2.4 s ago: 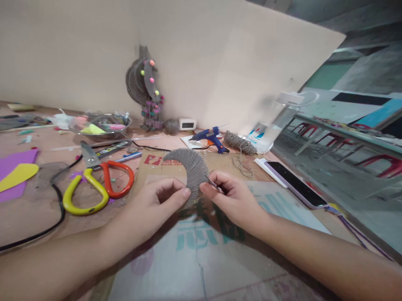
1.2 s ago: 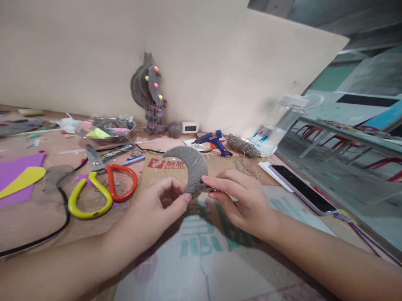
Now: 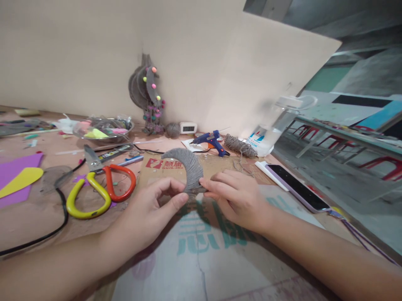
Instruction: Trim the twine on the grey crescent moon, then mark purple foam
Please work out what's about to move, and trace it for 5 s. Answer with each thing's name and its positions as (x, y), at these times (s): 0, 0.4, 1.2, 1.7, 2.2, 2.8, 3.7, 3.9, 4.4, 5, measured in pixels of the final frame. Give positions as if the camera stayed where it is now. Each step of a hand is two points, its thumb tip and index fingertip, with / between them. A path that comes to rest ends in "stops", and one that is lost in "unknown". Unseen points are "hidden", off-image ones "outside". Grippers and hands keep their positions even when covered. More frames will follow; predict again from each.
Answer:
grey twine-wrapped crescent moon: (193, 169) (195, 170) (194, 170) (194, 170) (193, 171) (198, 170) (196, 176) stops
small thread snips: (204, 191) (208, 189) (203, 191) (206, 189) (202, 192) (214, 177) (219, 184) (217, 187) (220, 185) (220, 182)
left hand: (189, 194)/(188, 197) (188, 192)/(188, 196) (188, 194)/(189, 198) (189, 193)/(189, 193) (188, 195)/(188, 197) (189, 194)/(191, 196) (189, 190)/(182, 211) (194, 199)/(184, 213) (192, 206)/(182, 212) (194, 207)/(189, 210)
right hand: (211, 190)/(200, 184) (210, 191)/(202, 182) (209, 191)/(199, 183) (208, 193)/(201, 183) (208, 193)/(198, 183) (210, 184)/(212, 171) (203, 182)/(216, 196) (200, 185)/(211, 197) (204, 182)/(214, 197) (204, 179)/(212, 196)

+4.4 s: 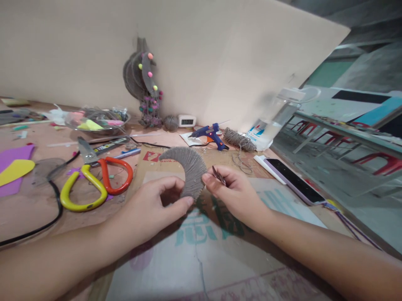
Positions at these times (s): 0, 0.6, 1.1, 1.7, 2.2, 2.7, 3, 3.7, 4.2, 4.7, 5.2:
grey twine-wrapped crescent moon: (194, 169) (195, 170) (190, 156) (190, 161) stops
small thread snips: (219, 177) (220, 175) (205, 179) (205, 182) (204, 182) (205, 182) (207, 183) (205, 183) (209, 180) (208, 182) (206, 182)
left hand: (191, 198)/(180, 204) (193, 200)/(187, 202) (187, 185)/(183, 191) (187, 188)/(186, 194) (187, 189)/(184, 194) (189, 189)/(185, 196) (188, 190)/(184, 197) (187, 190)/(184, 196) (188, 187)/(187, 194) (188, 188)/(186, 195) (187, 190)/(184, 197)
right hand: (203, 174)/(213, 190) (203, 171)/(211, 189) (209, 183)/(202, 174) (205, 185)/(200, 178) stops

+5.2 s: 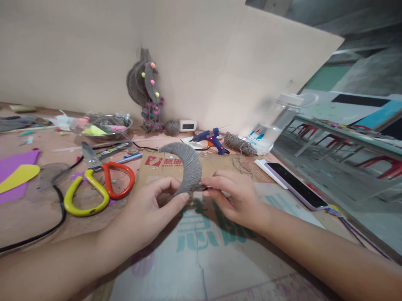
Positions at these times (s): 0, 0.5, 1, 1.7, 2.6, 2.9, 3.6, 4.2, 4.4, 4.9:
grey twine-wrapped crescent moon: (192, 165) (193, 163) (193, 164) (192, 160) (199, 168) (201, 167) (199, 165) (191, 160) (185, 159) (182, 158)
small thread snips: (207, 187) (208, 187) (206, 188) (208, 184) (218, 179) (220, 178) (207, 188) (208, 185) (203, 184) (203, 182)
left hand: (188, 195)/(185, 202) (189, 192)/(186, 199) (191, 195)/(189, 202) (189, 191)/(188, 199) (192, 203)/(191, 207) (190, 198)/(191, 206) (186, 185)/(187, 198) (189, 186)/(187, 190) (190, 184)/(184, 188) (188, 186)/(180, 192)
right hand: (207, 190)/(201, 185) (207, 192)/(203, 185) (208, 192)/(202, 187) (209, 190)/(204, 183) (202, 179)/(209, 192) (204, 177)/(213, 190) (206, 193)/(200, 184) (209, 190)/(205, 185) (206, 188)/(203, 185) (204, 187)/(203, 182)

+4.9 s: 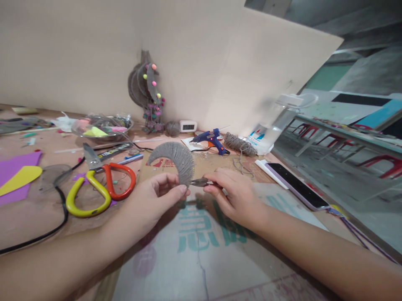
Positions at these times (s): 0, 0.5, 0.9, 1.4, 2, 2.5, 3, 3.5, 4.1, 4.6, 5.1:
grey twine-wrapped crescent moon: (183, 159) (180, 159) (180, 160) (182, 160) (184, 161) (185, 161) (197, 168) (200, 167) (199, 168) (194, 174) (195, 174)
small thread snips: (203, 182) (203, 182) (202, 183) (203, 183) (204, 184) (201, 184) (214, 179) (218, 173) (218, 176) (215, 181) (218, 182)
left hand: (189, 187)/(181, 192) (186, 187)/(179, 194) (187, 188)/(180, 196) (188, 188)/(181, 197) (189, 188)/(182, 196) (189, 189)/(181, 197) (194, 197)/(191, 201) (194, 198)/(192, 199) (193, 193)/(191, 204) (192, 193)/(188, 208) (192, 193)/(183, 211)
right hand: (205, 187)/(203, 182) (205, 186)/(202, 181) (205, 187)/(203, 184) (205, 187)/(203, 184) (205, 188)/(203, 185) (206, 188)/(202, 184) (202, 181)/(204, 188) (204, 177)/(213, 187) (203, 180)/(212, 190) (202, 184)/(213, 198) (203, 182)/(214, 198)

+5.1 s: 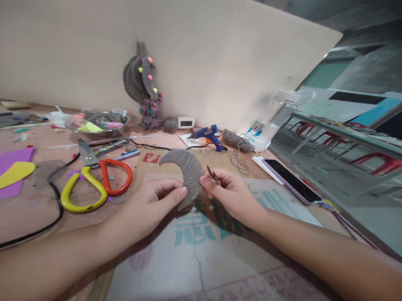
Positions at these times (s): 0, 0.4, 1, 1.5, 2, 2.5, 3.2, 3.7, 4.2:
grey twine-wrapped crescent moon: (192, 170) (190, 168) (186, 174) (188, 171) (190, 169) (191, 165) (183, 159) stops
small thread snips: (214, 177) (213, 178) (210, 186) (210, 184) (213, 180) (213, 178) (200, 178) stops
left hand: (188, 188)/(180, 206) (191, 189)/(182, 201) (190, 200)/(183, 209) (188, 200)/(187, 209) (191, 195)/(177, 207) (189, 193)/(186, 203) (187, 184)/(186, 190) (187, 183)/(183, 193) (188, 185)/(183, 195)
right hand: (200, 177)/(211, 193) (199, 178)/(210, 194) (195, 188)/(199, 196) (195, 186)/(203, 196) (199, 179)/(208, 193) (198, 178)/(204, 191) (205, 182)/(199, 174) (204, 182)/(199, 175) (204, 182)/(200, 178)

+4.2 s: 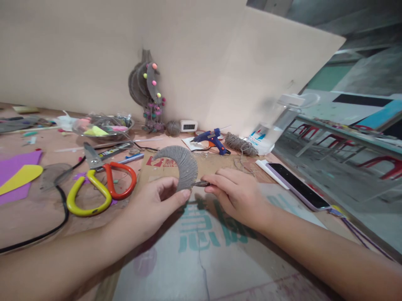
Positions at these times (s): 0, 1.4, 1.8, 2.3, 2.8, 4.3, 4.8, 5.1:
grey twine-wrapped crescent moon: (187, 165) (185, 178) (196, 176) (195, 176) (196, 176) (204, 170) stops
small thread snips: (202, 184) (210, 204) (218, 188) (219, 188) (217, 182) (220, 177) (221, 172) (220, 172)
left hand: (192, 189)/(187, 199) (192, 193)/(176, 207) (186, 184)/(186, 195) (187, 189)/(187, 199) (186, 185)/(182, 202) (194, 202)/(189, 210) (196, 204)/(194, 204) (197, 204)/(194, 209)
right hand: (208, 187)/(204, 183) (202, 206)/(200, 206) (204, 189)/(206, 193) (205, 187)/(206, 191) (203, 182)/(212, 197) (205, 178)/(211, 191) stops

